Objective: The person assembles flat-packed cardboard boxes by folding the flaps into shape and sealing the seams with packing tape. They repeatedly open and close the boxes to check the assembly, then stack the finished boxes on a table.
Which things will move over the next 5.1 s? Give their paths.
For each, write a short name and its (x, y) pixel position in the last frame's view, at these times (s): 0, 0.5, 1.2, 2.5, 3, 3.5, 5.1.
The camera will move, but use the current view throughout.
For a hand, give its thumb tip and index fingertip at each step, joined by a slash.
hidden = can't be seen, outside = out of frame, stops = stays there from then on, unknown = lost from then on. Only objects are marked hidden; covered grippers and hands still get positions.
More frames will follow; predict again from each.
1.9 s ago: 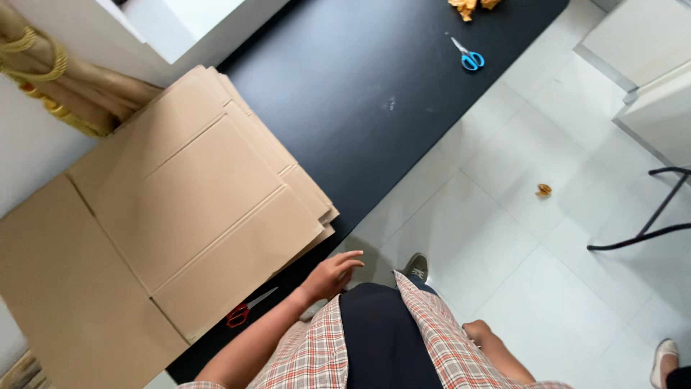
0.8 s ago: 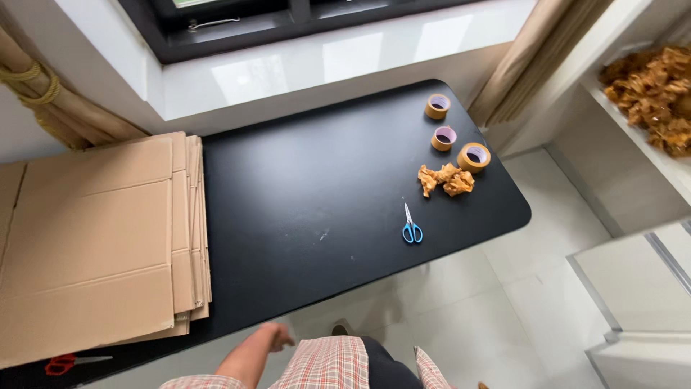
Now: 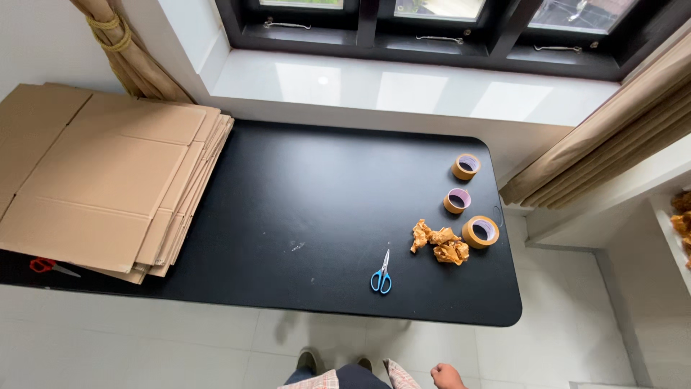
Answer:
left hand: (314, 344)/(314, 346) (317, 329)/(322, 330) (270, 365)/(270, 369) (345, 338)/(338, 345) (337, 352)/(334, 353) (243, 382)/(241, 387) (298, 335)/(293, 350)
right hand: (431, 368)/(429, 374) (401, 367)/(401, 373) (414, 383)/(414, 386) (486, 387)/outside (453, 346)/(452, 355) (391, 356)/(393, 363) (380, 360)/(381, 367)

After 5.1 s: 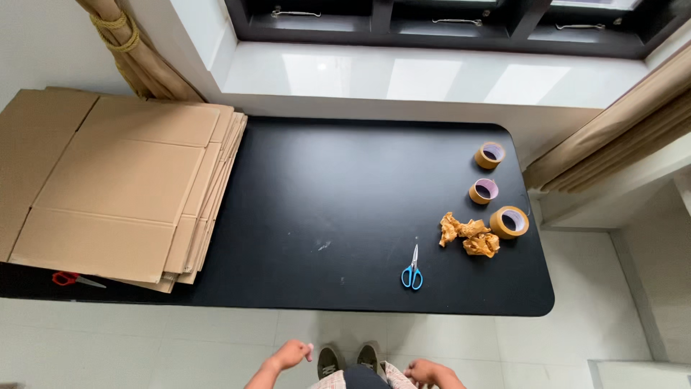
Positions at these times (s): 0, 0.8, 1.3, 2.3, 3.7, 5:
brown cardboard box: (89, 180) (89, 180) (89, 180) (89, 180) (118, 186) (72, 149)
left hand: (314, 348)/(310, 364) (356, 281)/(356, 279) outside outside (121, 248)/(125, 257) (56, 202)/(45, 202)
right hand: (401, 370)/(402, 377) (381, 288)/(379, 287) outside (373, 307)/(372, 309) (244, 194)/(256, 200) (239, 178)/(232, 163)

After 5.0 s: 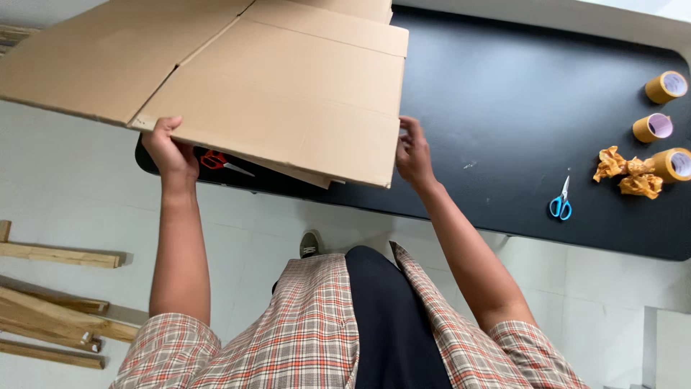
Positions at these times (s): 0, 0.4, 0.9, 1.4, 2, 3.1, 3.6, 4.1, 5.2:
brown cardboard box: (238, 81) (226, 42) (220, 64) (242, 92) (417, 109) (474, 6) (480, 68) (464, 80) (502, 72)
left hand: (178, 117)/(161, 112) (215, 73)/(171, 76) (224, 72)/(136, 78) (263, 131)/(170, 119) (372, 171)/(313, 149) (343, 70)/(365, 79) (392, 130)/(436, 123) (317, 118)/(295, 106) (362, 58)/(398, 8)
right hand: (397, 135)/(395, 116) (446, 90)/(447, 77) (461, 110)/(453, 97) (528, 131)/(482, 95) (539, 209)/(535, 167) outside outside outside outside/(629, 32)

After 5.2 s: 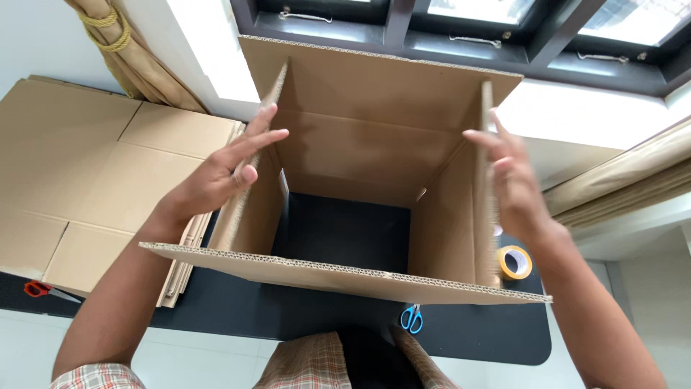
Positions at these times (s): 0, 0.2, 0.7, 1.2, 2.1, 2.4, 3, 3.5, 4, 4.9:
brown cardboard box: (358, 175) (357, 180) (365, 189) (357, 184) (358, 206) (354, 203) (345, 199) (333, 201) (334, 204) (340, 202)
brown packing tape roll: (502, 188) (502, 188) (502, 188) (502, 188) (502, 188) (502, 188) (502, 188) (502, 188) (502, 188) (519, 197)
left hand: (257, 174)/(289, 133) (277, 180)/(299, 143) (287, 209)/(301, 192) (196, 310)/(210, 219) (296, 196)/(305, 170) (264, 175)/(258, 145) (349, 257)/(348, 199) (391, 250)/(377, 195) (371, 244)/(363, 198) (394, 232)/(386, 194)
right hand: (508, 161)/(466, 130) (426, 209)/(415, 178) (428, 227)/(434, 195) (501, 111)/(513, 78) (411, 218)/(415, 186) (447, 200)/(495, 176) (461, 206)/(516, 174) (476, 257)/(473, 251) (494, 221)/(492, 215) (534, 211)/(528, 208)

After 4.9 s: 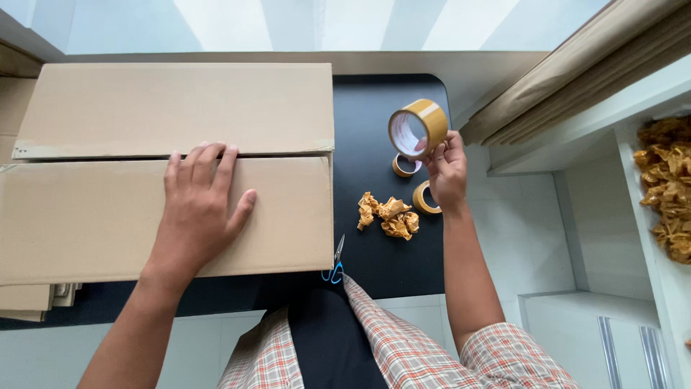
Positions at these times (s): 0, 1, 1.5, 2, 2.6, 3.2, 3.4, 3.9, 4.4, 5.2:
brown cardboard box: (173, 168) (104, 175) stops
brown packing tape roll: (418, 129) (300, 217) (254, 204) (257, 181) (258, 182) (268, 185) stops
left hand: (251, 193)/(233, 149) (286, 258)/(265, 196) (225, 236)/(205, 185) (230, 217)/(213, 188) (230, 221)/(218, 202) (237, 207)/(234, 205) (239, 205)/(227, 186) (240, 205)/(229, 192) (241, 210)/(238, 207) (238, 211)/(231, 204)
right hand: (440, 142)/(434, 139) (377, 183)/(336, 158) (273, 234)/(309, 181) (264, 221)/(299, 190) (260, 215)/(284, 198) (255, 221)/(278, 203) (260, 218)/(279, 201) (257, 220)/(276, 205) stops

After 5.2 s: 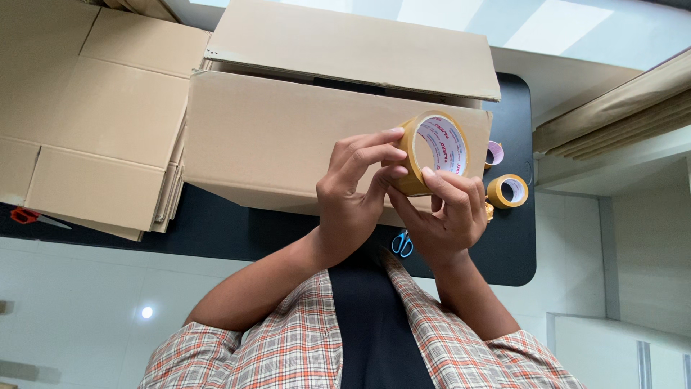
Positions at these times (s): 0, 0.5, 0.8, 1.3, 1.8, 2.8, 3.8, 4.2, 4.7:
brown packing tape roll: (431, 151) (436, 150) (434, 157) (432, 153) (425, 153) (416, 152) (397, 154) (432, 152) (413, 54)
left hand: (407, 166)/(405, 158) (415, 173)/(410, 151) (403, 165)/(401, 160) (400, 162)/(399, 150) (399, 146)/(396, 143) (395, 147)/(391, 121) (368, 132)/(371, 99) (316, 116)/(309, 54) outside
right hand: (392, 183)/(427, 172) (397, 179)/(432, 169) (388, 184)/(423, 175) (392, 180)/(421, 173) (385, 181)/(423, 163) (380, 177)/(423, 149) (403, 166)/(421, 120) (471, 166)/(455, 125) (451, 50)/(417, 10)

